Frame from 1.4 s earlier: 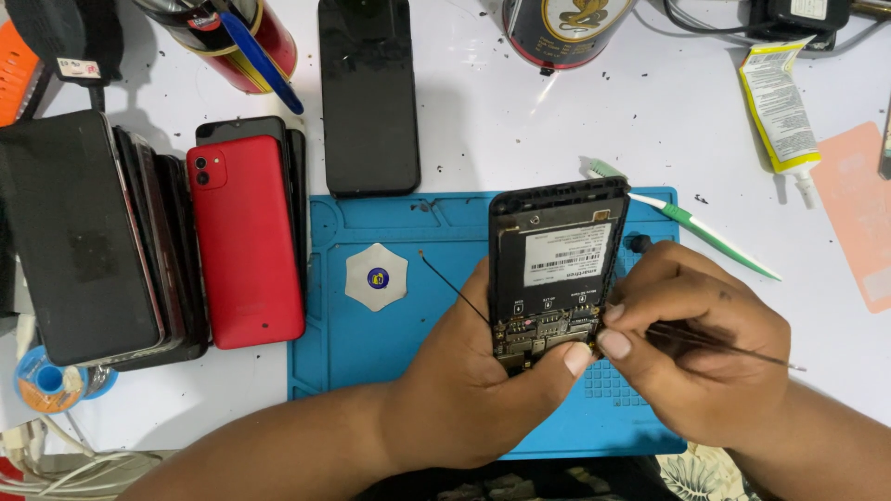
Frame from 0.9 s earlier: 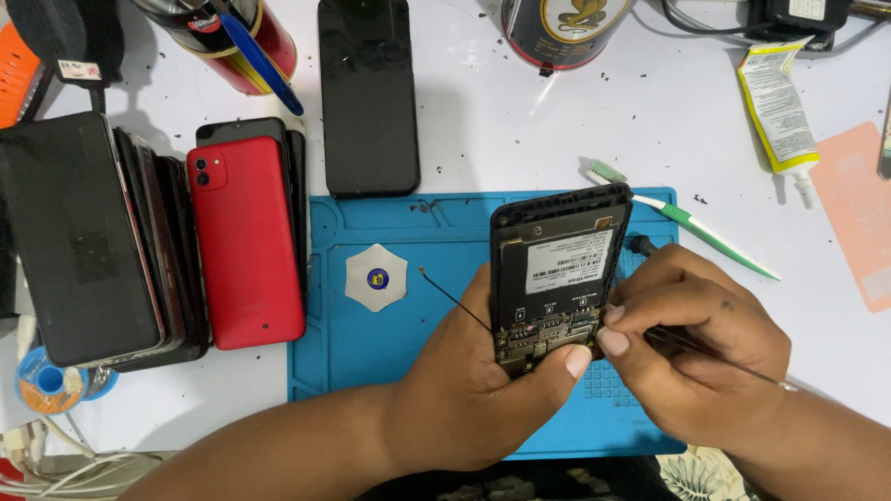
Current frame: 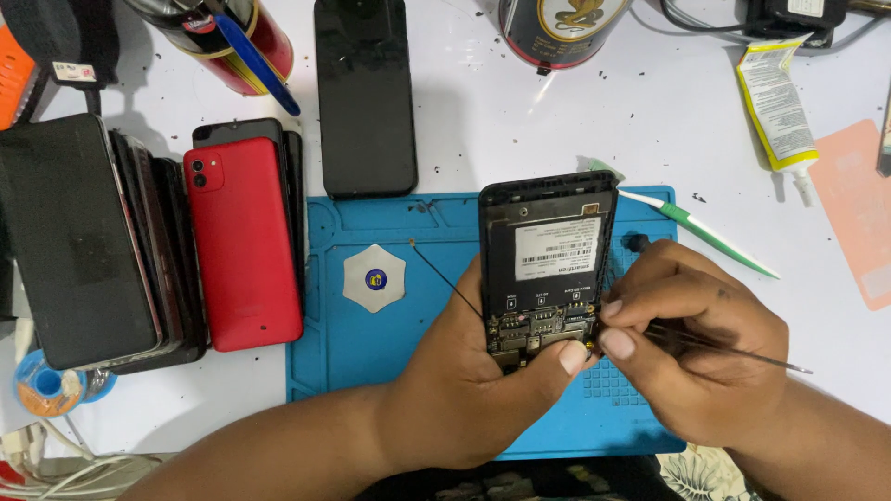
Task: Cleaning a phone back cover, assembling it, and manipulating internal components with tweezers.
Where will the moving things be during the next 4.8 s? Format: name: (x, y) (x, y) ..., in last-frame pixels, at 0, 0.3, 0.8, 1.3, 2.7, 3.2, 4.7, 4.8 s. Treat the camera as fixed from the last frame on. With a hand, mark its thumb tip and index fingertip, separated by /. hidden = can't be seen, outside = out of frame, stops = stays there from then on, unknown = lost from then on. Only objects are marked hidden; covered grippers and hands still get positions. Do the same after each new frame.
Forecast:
metal tweezers: (724, 349) (719, 348) (719, 349) (730, 346) (732, 349) (727, 329) (735, 342) (733, 342)
left hand: (577, 347)/(569, 255) (577, 347)/(574, 259) (574, 348)/(565, 259) (572, 346)/(569, 261) (574, 357)/(561, 263) (573, 349)/(560, 256) (561, 337)/(563, 259) (562, 342)/(567, 255)

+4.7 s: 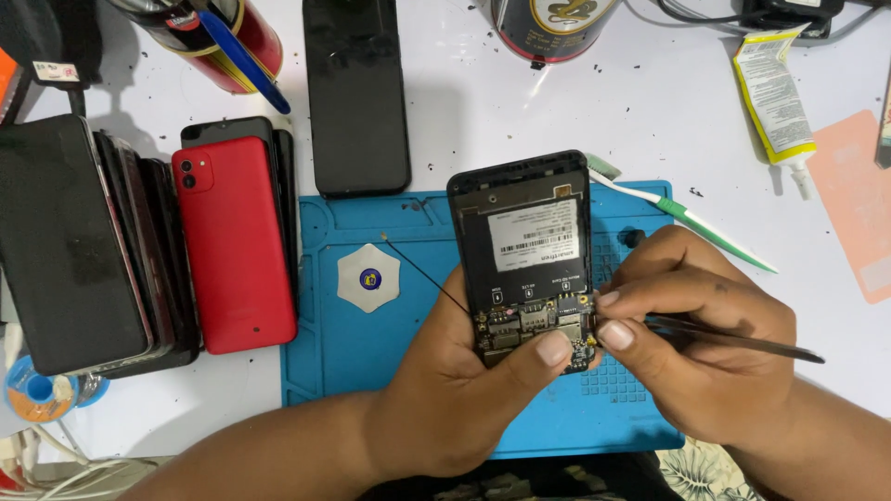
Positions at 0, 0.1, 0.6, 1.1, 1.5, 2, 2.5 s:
opened black phone with exposed circuit board: (526, 264) (532, 268) (559, 316) (554, 314) (553, 314) stops
metal tweezers: (732, 340) (731, 340) (713, 423) (696, 428) (693, 433) (685, 442) (669, 450)
left hand: (555, 338)/(557, 257) (556, 343)/(561, 253) (549, 361)/(552, 238) (544, 355)/(550, 238) (547, 358)/(553, 241) (541, 348)/(546, 242) (547, 347)/(551, 244)
right hand: (607, 323)/(609, 301) (620, 327)/(612, 310) (620, 377)/(606, 359) (634, 395)/(594, 361) (637, 400)/(596, 365) (600, 379)/(588, 356) (610, 356)/(586, 350)

